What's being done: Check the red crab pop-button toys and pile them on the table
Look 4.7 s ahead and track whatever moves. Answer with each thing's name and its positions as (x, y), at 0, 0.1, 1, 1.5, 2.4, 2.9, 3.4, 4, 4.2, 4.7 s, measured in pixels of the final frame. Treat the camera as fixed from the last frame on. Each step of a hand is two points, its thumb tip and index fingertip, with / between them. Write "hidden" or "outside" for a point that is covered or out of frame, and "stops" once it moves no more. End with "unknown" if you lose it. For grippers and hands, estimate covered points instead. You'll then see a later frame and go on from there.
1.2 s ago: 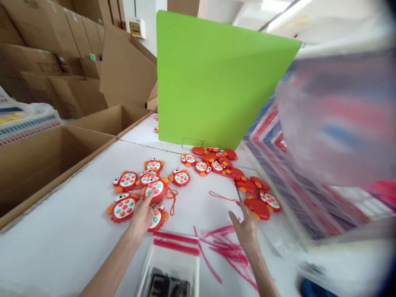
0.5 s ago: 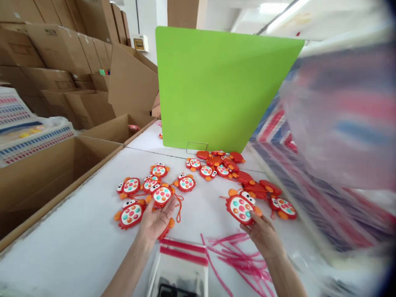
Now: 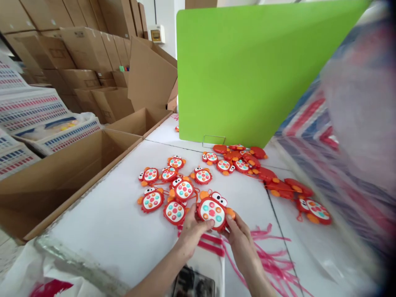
red crab pop-button toy: (212, 212) (212, 214) (198, 195) stops
red crab pop-button toy: (317, 210) (317, 210) (320, 211) (322, 212) (223, 238) (214, 230) (210, 235) (199, 250) (200, 236) (203, 224)
left hand: (216, 220)/(208, 206) (213, 216)/(206, 206) (183, 195)/(185, 191) (194, 204)/(193, 205) (217, 222)/(213, 211) (217, 233)/(208, 213) (205, 227)/(200, 214) (203, 252)/(197, 228) (193, 228)/(195, 215) (205, 229)/(200, 212)

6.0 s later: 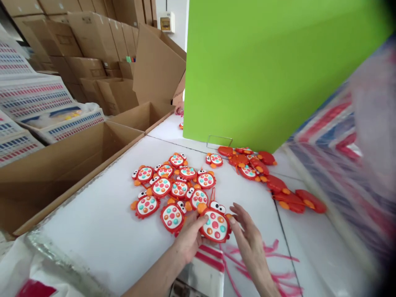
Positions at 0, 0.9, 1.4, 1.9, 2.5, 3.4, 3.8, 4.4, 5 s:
red crab pop-button toy: (215, 224) (183, 185) (180, 172) stops
red crab pop-button toy: (215, 159) (215, 159) (212, 159) (207, 202) (215, 252) (183, 186) (183, 197) stops
red crab pop-button toy: (311, 200) (311, 200) (311, 200) (311, 200) (311, 200) (311, 200) (308, 199) (273, 248) (222, 242)
left hand: (210, 213)/(209, 210) (178, 188)/(181, 188) (180, 200)/(184, 202) (197, 196)/(199, 193) (213, 232)/(213, 226) (184, 196)/(185, 190) (180, 201)/(182, 198) (256, 250)/(245, 212) (217, 231)/(225, 239)
right hand: (228, 217)/(230, 204) (221, 203)/(221, 198) (208, 158)/(209, 155) (206, 190)/(204, 186) (236, 250)/(230, 234) (280, 220)/(281, 209) (312, 200)/(308, 200) (336, 200)/(319, 205) (254, 246)/(253, 220)

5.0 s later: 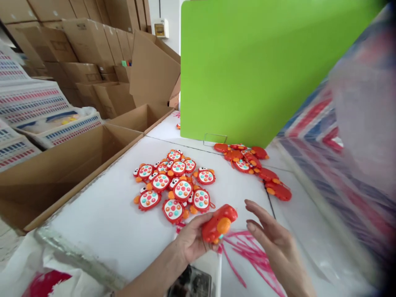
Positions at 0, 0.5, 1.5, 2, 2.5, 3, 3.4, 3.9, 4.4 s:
red crab pop-button toy: (219, 224) (228, 237) (229, 250) (220, 238) (220, 241) (204, 230) (204, 230) (202, 234) (206, 235)
left hand: (213, 213)/(220, 220) (221, 237)/(222, 225) (225, 253)/(231, 239) (221, 247)/(220, 231) (221, 248)/(231, 227) (193, 216)/(196, 211) (205, 226)/(200, 211) (199, 218)/(195, 208) (196, 217)/(196, 208)
right hand: (244, 222)/(244, 202) (228, 248)/(230, 229) (232, 259)/(232, 238) (226, 245)/(226, 228) (225, 247)/(227, 234) (248, 205)/(246, 196) (227, 231)/(222, 221) (215, 232)/(215, 221) (217, 230)/(214, 224)

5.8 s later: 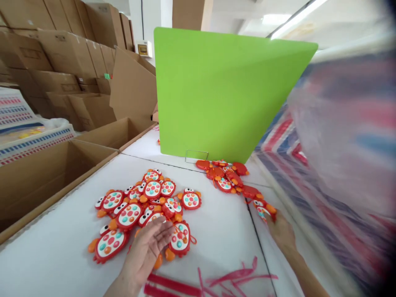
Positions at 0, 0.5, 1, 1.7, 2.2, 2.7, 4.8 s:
red crab pop-button toy: (264, 211) (206, 261) (191, 267) (157, 202) stops
red crab pop-button toy: (251, 193) (251, 193) (251, 193) (252, 198) (252, 196) (256, 199) outside
left hand: (163, 224)/(165, 218) (203, 277)/(193, 246) unknown
right hand: (263, 211)/(263, 210) (219, 256)/(216, 246) (211, 273)/(208, 257) (246, 202)/(254, 194) (257, 201)/(258, 199) (265, 201)/(264, 206) outside/(209, 273)

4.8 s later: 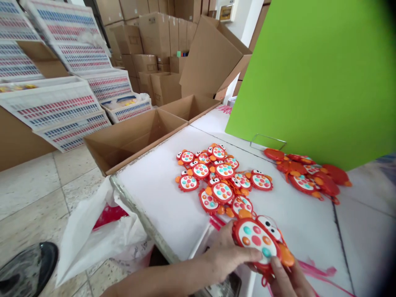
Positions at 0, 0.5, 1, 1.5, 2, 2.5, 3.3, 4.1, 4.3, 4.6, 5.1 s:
red crab pop-button toy: (258, 242) (254, 271) (247, 276) (262, 266) (262, 265) (264, 256) (259, 248) (259, 251) (260, 252) (263, 244) (234, 155)
left hand: (271, 260)/(256, 230) (250, 247)/(250, 245) (239, 251)/(241, 256) (246, 240)/(248, 241) (265, 285)/(254, 243) (251, 241)/(250, 235) (253, 237)/(248, 229) (264, 261)/(255, 237) (265, 263)/(257, 237) (264, 243)/(256, 225) (237, 176)/(234, 177)
right hand: (269, 255)/(273, 241) (276, 276)/(274, 255) (251, 271)/(258, 252) (282, 273)/(274, 251) (287, 266)/(273, 246) (264, 260)/(276, 245) (262, 256)/(272, 240) (271, 256)/(270, 244) (272, 257)/(269, 244) (280, 245)/(272, 235) (303, 187)/(306, 182)

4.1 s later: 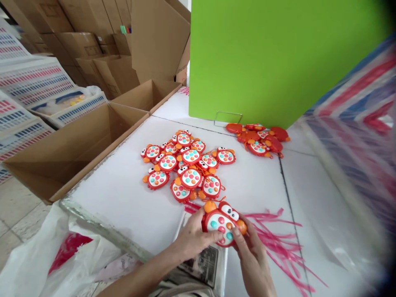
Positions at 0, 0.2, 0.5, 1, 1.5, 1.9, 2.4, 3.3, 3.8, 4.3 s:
red crab pop-button toy: (222, 228) (222, 228) (225, 219) (196, 140) stops
red crab pop-button toy: (258, 148) (258, 148) (258, 148) (257, 146) (246, 173) (240, 205) (238, 214) (229, 207) (204, 155) (204, 155)
red crab pop-button toy: hidden hidden (274, 143) (274, 143) (274, 143) (274, 143) (274, 143) (274, 143) (275, 143) (269, 153)
left hand: (227, 234)/(221, 213) (227, 236)/(222, 213) (225, 218)/(220, 202) (197, 162)/(197, 162) (224, 180)/(221, 182) (238, 198)/(234, 192) (237, 205)/(234, 198) (234, 210)/(225, 193) (206, 171)/(204, 171) unknown
right hand: (233, 226)/(235, 213) (235, 226)/(234, 213) (239, 213)/(235, 205) (257, 153)/(259, 148) (254, 183)/(249, 168) (263, 215)/(267, 196) (256, 215)/(252, 201) (255, 208)/(245, 201) (268, 156)/(278, 148) (278, 154)/(272, 159)

